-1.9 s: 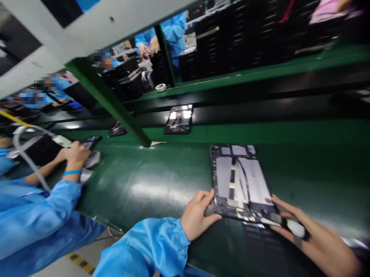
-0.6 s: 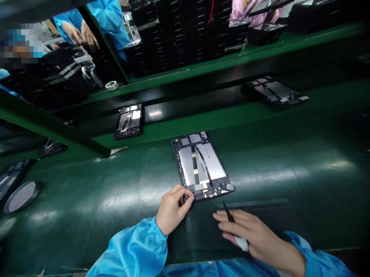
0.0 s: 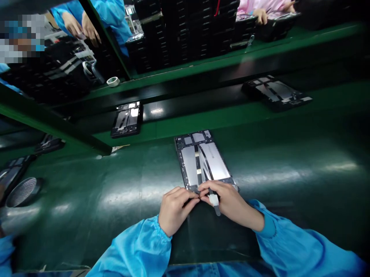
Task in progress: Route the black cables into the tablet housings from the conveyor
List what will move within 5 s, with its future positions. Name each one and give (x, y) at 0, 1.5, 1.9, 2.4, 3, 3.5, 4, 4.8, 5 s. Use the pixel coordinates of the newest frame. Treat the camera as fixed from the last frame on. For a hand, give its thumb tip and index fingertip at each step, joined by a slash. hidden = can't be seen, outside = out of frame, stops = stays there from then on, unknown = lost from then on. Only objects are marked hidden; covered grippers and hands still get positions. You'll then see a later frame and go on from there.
black tweezers with white wrap: (214, 202) (214, 207) (211, 210) (225, 209) (236, 200) (226, 209) (237, 197) (235, 199) (243, 182)
left hand: (198, 199)/(199, 198) (188, 207)/(196, 200) (187, 207)/(197, 201) (189, 206)/(198, 199) (189, 206)/(199, 199) (188, 207)/(197, 202) (203, 223)/(212, 218) (210, 227)/(217, 220) (206, 223)/(214, 218)
right hand: (203, 195)/(198, 193) (206, 198)/(196, 191) (208, 197)/(194, 194) (213, 199)/(200, 190) (221, 197)/(216, 198) (212, 208)/(201, 204) (219, 196)/(218, 199) (222, 200)/(225, 207) (222, 185)/(226, 193)

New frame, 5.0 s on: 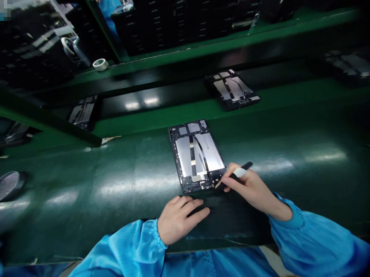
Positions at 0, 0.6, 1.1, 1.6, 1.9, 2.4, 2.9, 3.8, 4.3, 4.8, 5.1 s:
open black tablet housing: (197, 156) (196, 156) (195, 156) (194, 156) (194, 156) (194, 155) (194, 155) (120, 105) stops
open black tablet housing: (233, 89) (233, 89) (233, 89) (233, 89) (233, 89) (233, 89) (233, 89) (197, 98) (204, 144) (205, 166) (205, 159)
black tweezers with white wrap: (237, 174) (203, 165) (203, 165) (219, 172) (218, 170) (218, 171) (233, 159) (218, 111) (230, 133) (253, 172) (215, 192)
left hand: (199, 213)/(207, 208) (184, 198)/(188, 194) (184, 199)/(190, 193) (182, 198)/(192, 191) (183, 196)/(192, 190) (185, 197)/(195, 189) (189, 198)/(193, 190) (184, 127)/(185, 113) (199, 169)/(190, 158) (199, 201)/(190, 175) (202, 198)/(204, 198)
right hand: (216, 178)/(220, 185) (191, 174)/(196, 175) (191, 174)/(196, 176) (206, 174)/(210, 180) (205, 172)/(210, 179) (204, 174)/(208, 180) (220, 159)/(220, 165) (217, 112)/(217, 104) unknown

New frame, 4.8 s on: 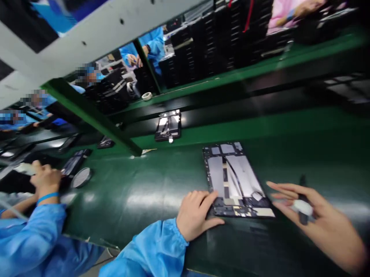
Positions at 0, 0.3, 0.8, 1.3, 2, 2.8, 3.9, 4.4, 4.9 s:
black tweezers with white wrap: (303, 204) (249, 218) (241, 215) (240, 216) (236, 220) (261, 227) (259, 235) (275, 230) (267, 224)
left hand: (228, 224)/(219, 192) (232, 222)/(235, 223) (222, 212)/(224, 212) (221, 212)/(224, 211) (210, 222)/(220, 214) (213, 220)/(225, 215) (211, 221)/(221, 217) (229, 248)/(241, 247) (233, 250)/(247, 250)
right hand: (272, 204)/(271, 188) (248, 216)/(226, 205) (233, 210)/(223, 202) (230, 211)/(222, 203) (240, 220)/(219, 202) (241, 216)/(229, 202) (241, 227)/(231, 225) (255, 228)/(256, 231) (246, 223)/(251, 229)

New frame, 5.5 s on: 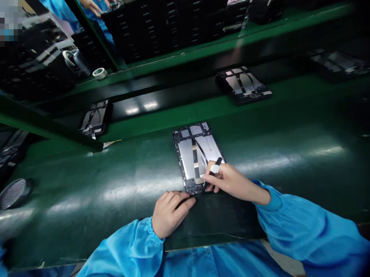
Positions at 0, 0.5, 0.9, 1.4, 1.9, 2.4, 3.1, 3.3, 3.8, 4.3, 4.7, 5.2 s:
open black tablet housing: (199, 158) (200, 157) (200, 158) (200, 157) (199, 156) (199, 157) (199, 157) (199, 157) (199, 157) (171, 137) (137, 108) (137, 108)
open black tablet housing: (244, 85) (244, 85) (244, 85) (244, 85) (244, 85) (244, 85) (244, 85) (244, 85) (244, 85) (244, 85) (244, 85) (212, 106)
black tweezers with white wrap: (214, 170) (206, 168) (206, 168) (206, 169) (206, 168) (218, 168) (221, 174) (220, 174) (227, 172) (220, 143) (231, 111) (228, 120)
left hand: (190, 204)/(195, 199) (187, 199)/(191, 194) (187, 199)/(191, 193) (187, 199)/(191, 194) (186, 199)/(191, 194) (185, 199)/(195, 194) (184, 199)/(196, 193) (184, 200)/(196, 192) (189, 201)/(199, 191) (183, 162)/(183, 152) (167, 126)/(172, 113) (184, 131)/(181, 119)
right hand: (201, 177)/(207, 180) (195, 176)/(200, 178) (194, 177)/(199, 178) (195, 176)/(200, 178) (194, 176)/(199, 178) (204, 173)/(209, 177) (208, 177)/(212, 183) (207, 177)/(211, 182) (213, 173)/(217, 180) (207, 140)/(199, 141) (228, 111)/(230, 101) (218, 119)/(222, 112)

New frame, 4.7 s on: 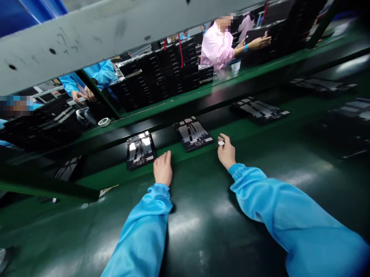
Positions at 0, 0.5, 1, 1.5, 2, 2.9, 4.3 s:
open black tablet housing: (193, 133) (194, 152) (197, 205) (196, 205) (197, 201) (198, 198) (200, 196)
black tweezers with white wrap: (221, 143) (220, 152) (255, 214) (219, 240) (217, 239) (214, 246) (241, 241)
left hand: (165, 163)/(169, 151) (181, 167)/(177, 156) (194, 247)/(189, 223) (197, 240)/(200, 239) (198, 241)/(201, 241) (189, 256)/(200, 244) (192, 254)/(201, 242)
right hand: (218, 144)/(218, 134) (211, 153)/(213, 146) (238, 224)/(232, 199) (205, 234)/(198, 230) (205, 235)/(197, 228) (211, 238)/(193, 228) (223, 236)/(220, 240)

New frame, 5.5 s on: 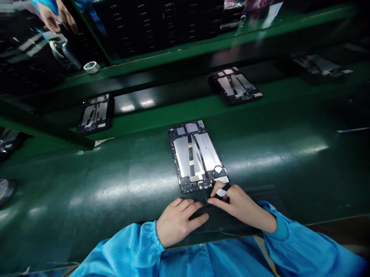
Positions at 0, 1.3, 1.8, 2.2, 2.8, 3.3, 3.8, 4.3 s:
open black tablet housing: (197, 155) (195, 156) (195, 156) (196, 156) (195, 156) (193, 155) (196, 156) (143, 106)
black tweezers with white wrap: (221, 192) (200, 165) (200, 165) (218, 170) (216, 170) (215, 172) (229, 158) (220, 125)
left hand: (198, 217)/(208, 214) (181, 197)/(185, 192) (179, 201)/(189, 193) (182, 196)/(191, 191) (180, 197)/(192, 190) (181, 198)/(193, 190) (188, 199)/(191, 192) (147, 124)/(149, 116)
right hand: (208, 198)/(213, 201) (189, 174)/(194, 175) (189, 174)/(193, 175) (205, 172)/(209, 177) (203, 173)/(208, 178) (202, 175)/(207, 179) (218, 156)/(220, 163) (216, 120)/(214, 115)

